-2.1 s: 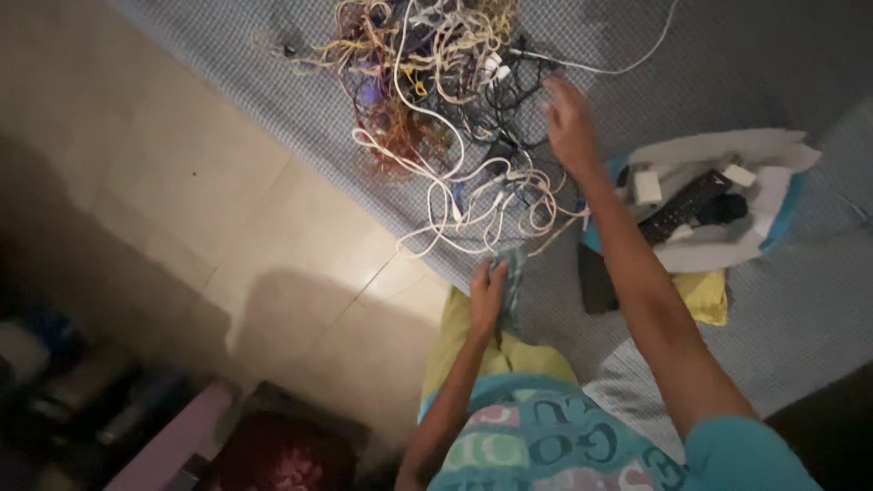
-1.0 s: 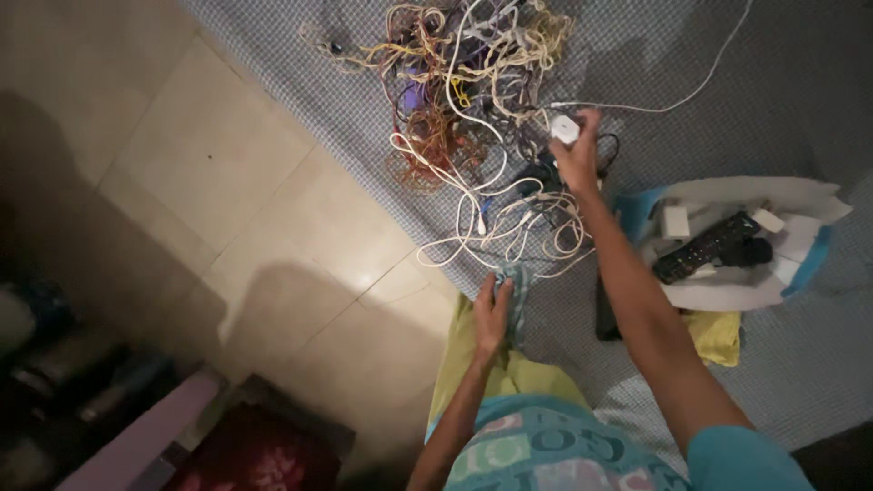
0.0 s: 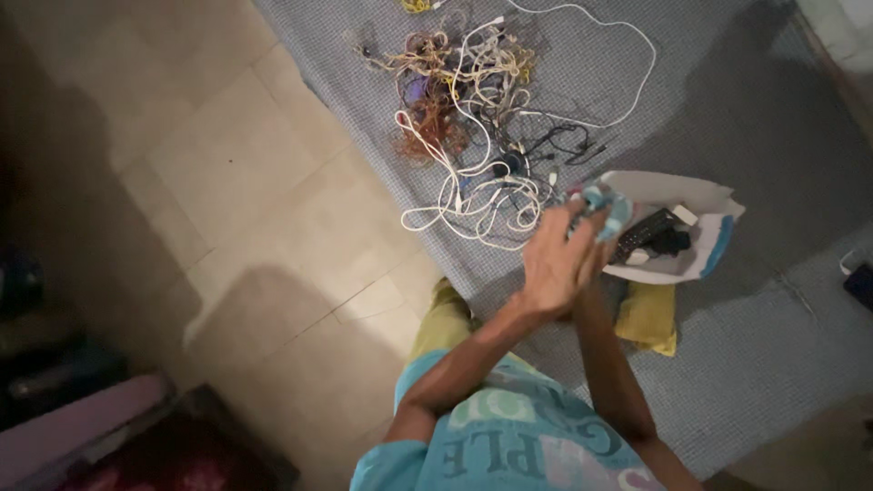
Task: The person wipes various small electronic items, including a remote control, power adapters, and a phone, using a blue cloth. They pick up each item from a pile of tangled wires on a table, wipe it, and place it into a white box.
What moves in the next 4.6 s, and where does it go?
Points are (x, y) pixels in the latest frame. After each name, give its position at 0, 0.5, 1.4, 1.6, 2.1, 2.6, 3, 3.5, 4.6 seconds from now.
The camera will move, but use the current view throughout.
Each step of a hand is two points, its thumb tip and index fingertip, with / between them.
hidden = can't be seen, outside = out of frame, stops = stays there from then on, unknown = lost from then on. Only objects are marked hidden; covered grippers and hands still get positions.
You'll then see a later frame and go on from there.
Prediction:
blue cloth: (604, 211) (593, 234) (556, 272) (560, 271) (553, 269) (553, 258) (541, 255) (533, 244) (493, 295)
white power adapter: hidden hidden (596, 241) (593, 242) (591, 254) (578, 242) (577, 251) (567, 258) (655, 249)
left hand: (600, 243)/(600, 213) (607, 223)/(606, 218) (559, 252)/(553, 244) (563, 270)/(550, 245) (558, 276)/(543, 253) (547, 265)/(537, 239) (536, 256)/(530, 236) (525, 212)/(538, 224) (478, 262)/(495, 272)
right hand: (582, 228)/(610, 207) (622, 247)/(588, 194) (635, 224)/(586, 222) (635, 224)/(587, 221) (636, 237)/(582, 223) (589, 239)/(573, 225) (598, 242)/(578, 222) (594, 254)/(574, 227) (661, 252)/(675, 246)

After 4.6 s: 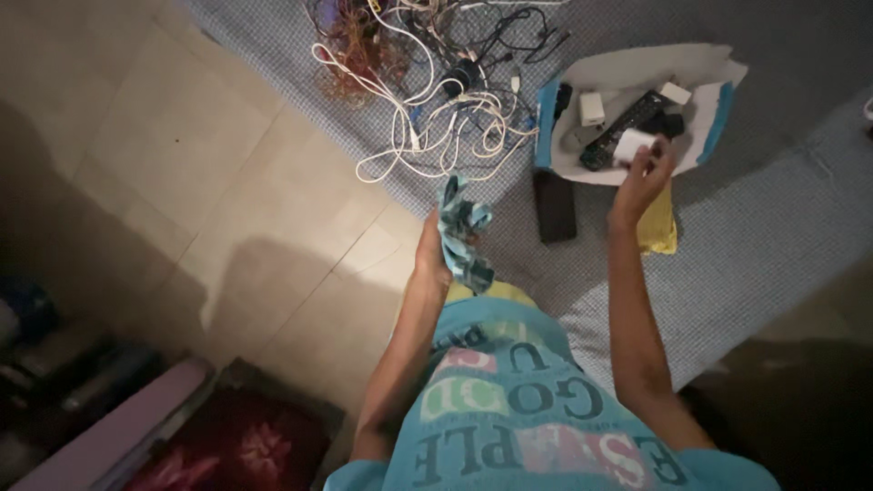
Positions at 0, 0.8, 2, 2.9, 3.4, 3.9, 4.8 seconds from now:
blue cloth: (464, 235) (430, 238) (498, 133) (471, 130) (434, 148) (476, 139) (493, 137)
white power adapter: (634, 147) (635, 80) stops
black power adapter with cord: (461, 78) (476, 80) hidden (475, 198) (492, 164) (494, 159) (516, 138)
left hand: (441, 203)/(462, 209) (402, 217)/(421, 209) (490, 137)/(469, 100) (491, 150)/(479, 129) (439, 147)/(440, 132) (465, 130)/(483, 130) (489, 146)/(474, 134)
right hand: (645, 145)/(662, 134) (487, 113)/(470, 88) (533, 150)/(499, 102) (517, 185)/(503, 104) (534, 133)/(528, 96) (544, 140)/(529, 102) (521, 133)/(541, 83)

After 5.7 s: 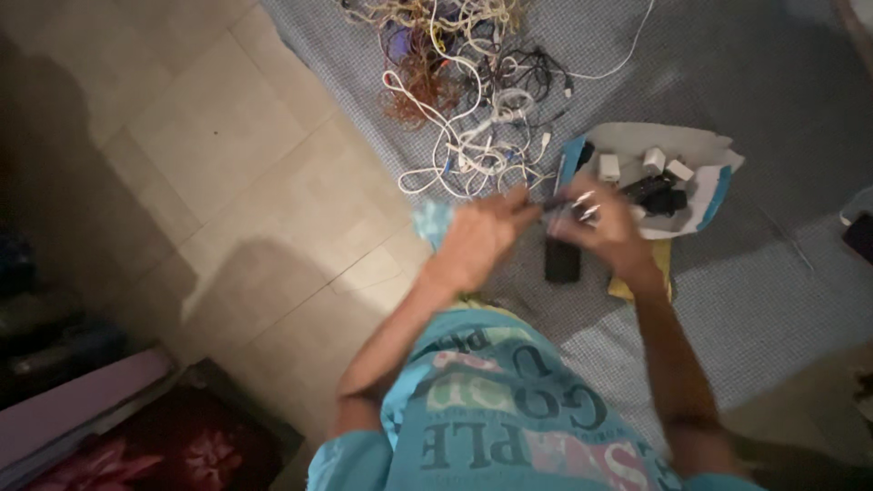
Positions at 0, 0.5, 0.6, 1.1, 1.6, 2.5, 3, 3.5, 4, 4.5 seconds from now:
blue cloth: (435, 221) (453, 227) (461, 236) (463, 240) (450, 247) (509, 290) (500, 308) (478, 288) (428, 243) (398, 257)
black power adapter with cord: (567, 211) (605, 246) (670, 134) (582, 255) (611, 198) (554, 264) (645, 223) (618, 205) hidden hidden
purple charger with cord: (400, 44) (400, 44) (400, 44) (400, 44) (400, 44) (400, 44) (400, 44) (400, 44) (400, 44) (396, 66)
tangled bundle of wires: (447, 48) (447, 48) (447, 48) (447, 48) (447, 48) (447, 48) (447, 48) (447, 48) (447, 48) (421, 35)
left hand: (516, 229)/(532, 211) (526, 224)/(538, 205) (532, 232)/(546, 220) (525, 233)/(541, 223) (528, 244)/(545, 235) (531, 252)/(536, 242) (515, 274)/(522, 260) (485, 262)/(486, 250) (422, 208)/(426, 206) (387, 230)/(390, 228)
right hand: (554, 231)/(558, 205) (625, 236)/(618, 199) (654, 157)/(676, 138) (597, 253)/(600, 218) (604, 220)/(616, 196) (563, 269)/(572, 242) (628, 223)/(644, 214) (609, 189)/(631, 173) (456, 101)/(453, 89) (467, 93)/(465, 78)

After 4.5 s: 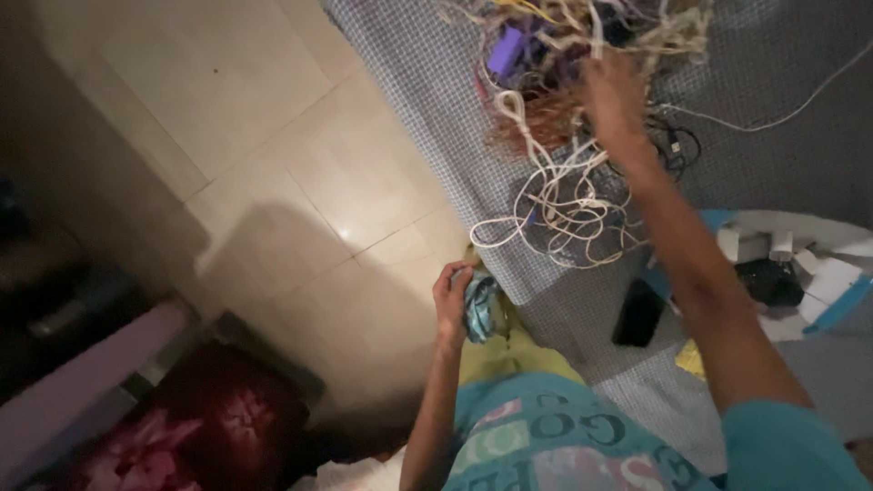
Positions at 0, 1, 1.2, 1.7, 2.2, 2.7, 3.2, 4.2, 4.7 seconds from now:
blue cloth: (482, 306) (492, 302) (506, 273) (536, 148) (520, 145) (565, 325) (543, 287) (569, 373) (507, 297)
black remote control: hidden hidden hidden (624, 89) (596, 91) (636, 290) (617, 336) (625, 335) (638, 391)
purple charger with cord: (506, 52) (543, 96) (571, 133) (597, 194) stops
tangled bundle of wires: (587, 61) (640, 74) (664, 98) (699, 151) (719, 161) (722, 240) stops
left hand: (469, 270)/(470, 264) (482, 265)/(483, 260) (500, 237)/(498, 229) (609, 106)/(607, 96) (588, 109)/(574, 94) (628, 301)/(613, 264) (648, 283)/(659, 256) (654, 352)/(681, 349) (593, 277)/(599, 262)
right hand: (589, 85)/(592, 63) (577, 98)/(571, 68) (611, 158)/(625, 142) (706, 242)/(703, 240) (700, 256)/(699, 232) (652, 308)/(630, 267) (682, 350)/(619, 306) (626, 352)/(703, 345) (619, 371)/(737, 389)

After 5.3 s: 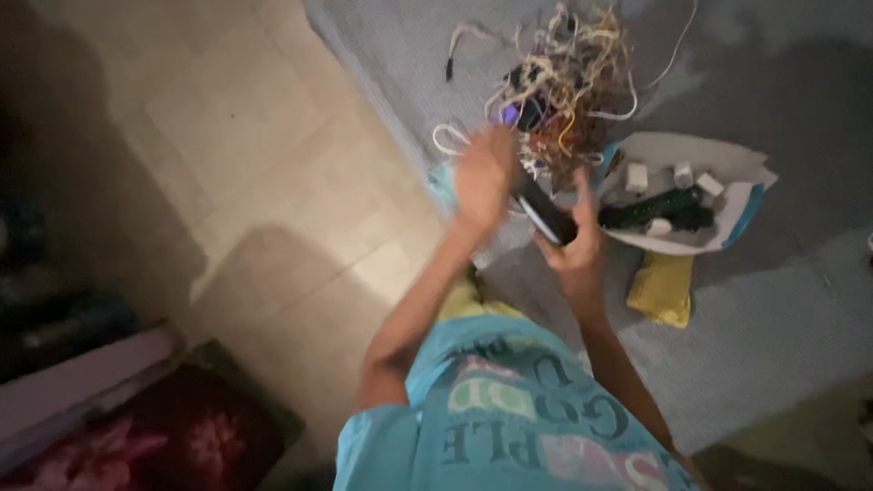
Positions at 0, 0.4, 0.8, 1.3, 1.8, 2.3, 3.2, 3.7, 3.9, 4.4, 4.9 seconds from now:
blue cloth: (443, 184) (481, 211) (509, 168) (549, 213) (476, 183) (526, 234) (535, 286) (449, 262) (449, 256) (444, 183) (565, 122)
black remote control: (537, 202) (546, 207) (547, 195) (580, 177) (549, 193) (580, 188) (644, 181) stops
purple charger with cord: (509, 116) (509, 116) (509, 116) (509, 116) (509, 116) (509, 116) (509, 116) (562, 81) (590, 63) (683, 1) (593, 157)
left hand: (525, 181)/(527, 161) (542, 199)/(558, 172) (514, 142)/(506, 131) (582, 209)/(552, 168) (540, 156)/(538, 129) (585, 204)/(589, 178) (543, 243)/(540, 232) (438, 227)/(441, 226) (439, 222)/(443, 221) (437, 151)/(427, 135) (596, 129)/(589, 105)
right hand: (536, 233)/(579, 187) (537, 233)/(554, 202) (557, 217)/(548, 201) (583, 212)/(573, 183) (577, 208)/(563, 163) (598, 237)/(599, 201) (624, 193)/(634, 174) (505, 159)/(500, 149) (505, 146)/(507, 141) (642, 27)/outside (613, 153)/(597, 127)

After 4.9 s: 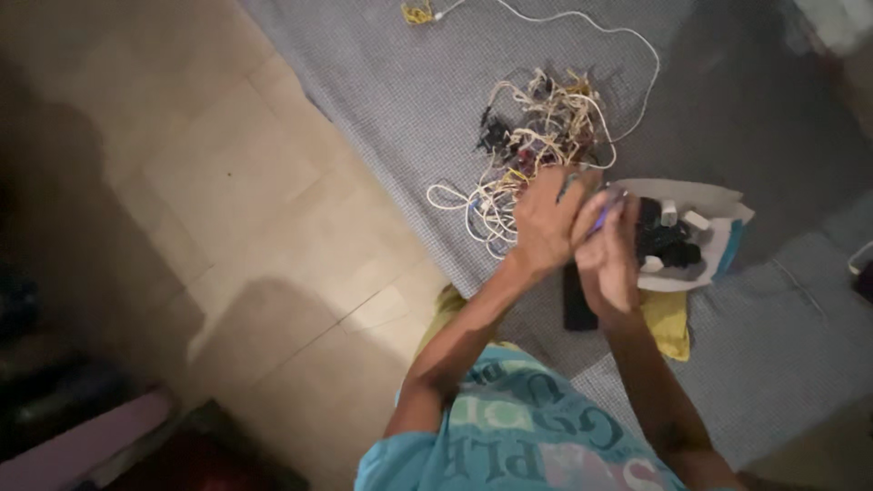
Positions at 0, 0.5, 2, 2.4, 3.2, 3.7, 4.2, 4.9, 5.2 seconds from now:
blue cloth: (573, 184) (537, 183) (539, 212) (577, 242) (464, 242) (513, 295) (568, 313) (547, 256) (548, 242)
purple charger with cord: (604, 214) (556, 208) (605, 208) (602, 211) (559, 296) (635, 314) (712, 203) (841, 260) hidden
left hand: (604, 189)/(593, 167) (546, 168)/(547, 165) (530, 162)/(548, 175) (541, 184)/(554, 194) (558, 261)/(581, 242) (564, 272)/(582, 256) (602, 288)/(612, 263) (571, 215)/(593, 196) (554, 237)/(588, 218)
right hand: (622, 209)/(603, 185) (559, 223)/(567, 194) (616, 213)/(631, 191) (608, 223)/(638, 189) (577, 301)/(572, 267) (650, 318)/(650, 292) (726, 237)/(724, 206) (852, 293)/(850, 258) outside

